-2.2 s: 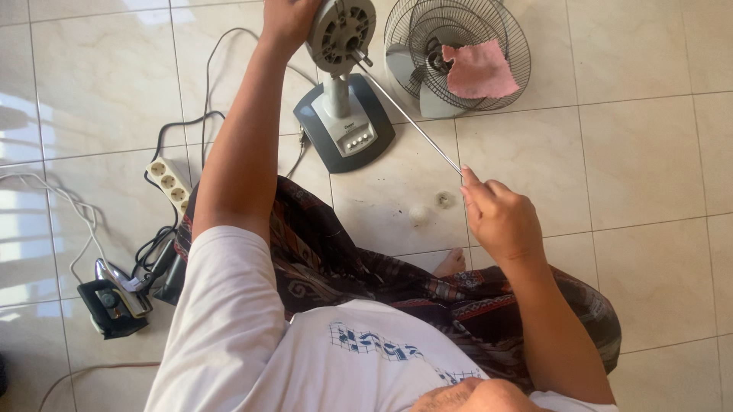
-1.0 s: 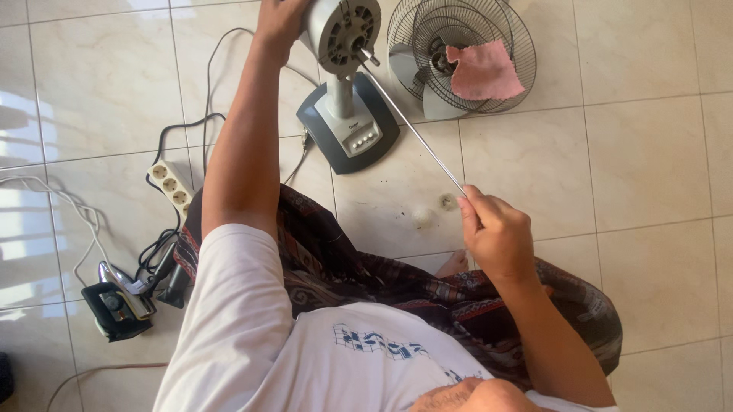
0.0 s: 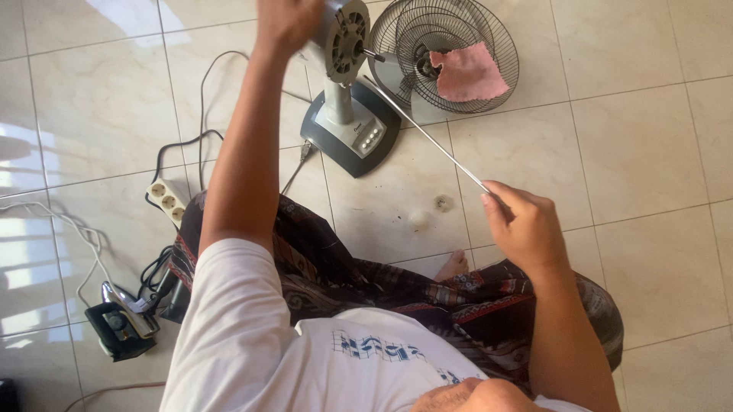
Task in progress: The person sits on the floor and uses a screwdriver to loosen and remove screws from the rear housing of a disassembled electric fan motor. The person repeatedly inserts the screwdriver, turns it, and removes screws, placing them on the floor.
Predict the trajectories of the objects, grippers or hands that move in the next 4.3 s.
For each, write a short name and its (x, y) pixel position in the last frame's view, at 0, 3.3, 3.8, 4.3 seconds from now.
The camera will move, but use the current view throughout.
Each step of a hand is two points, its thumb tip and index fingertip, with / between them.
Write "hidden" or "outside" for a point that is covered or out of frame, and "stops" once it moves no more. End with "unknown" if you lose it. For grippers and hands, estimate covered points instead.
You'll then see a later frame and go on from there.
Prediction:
right hand: (483, 196)/(485, 180) (470, 197)/(469, 187) stops

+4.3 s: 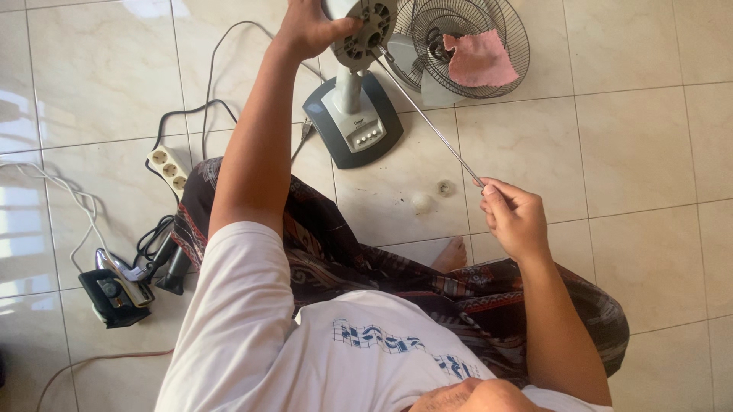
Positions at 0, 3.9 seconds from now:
long screwdriver: (444, 142) (442, 162)
left hand: (354, 31)/outside outside
right hand: (488, 186)/(476, 182) (479, 219)/(470, 200)

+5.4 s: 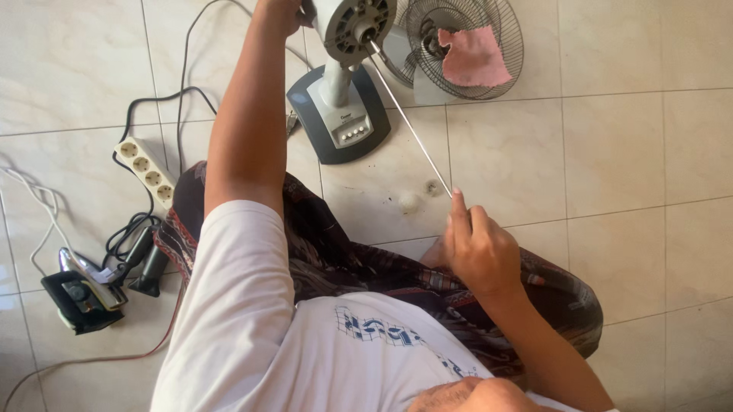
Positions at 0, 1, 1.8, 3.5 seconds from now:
long screwdriver: (423, 148) (431, 154) stops
right hand: (456, 220)/(457, 192) (463, 213)/(474, 197) (468, 206)/(468, 194) (465, 205)/(462, 187)

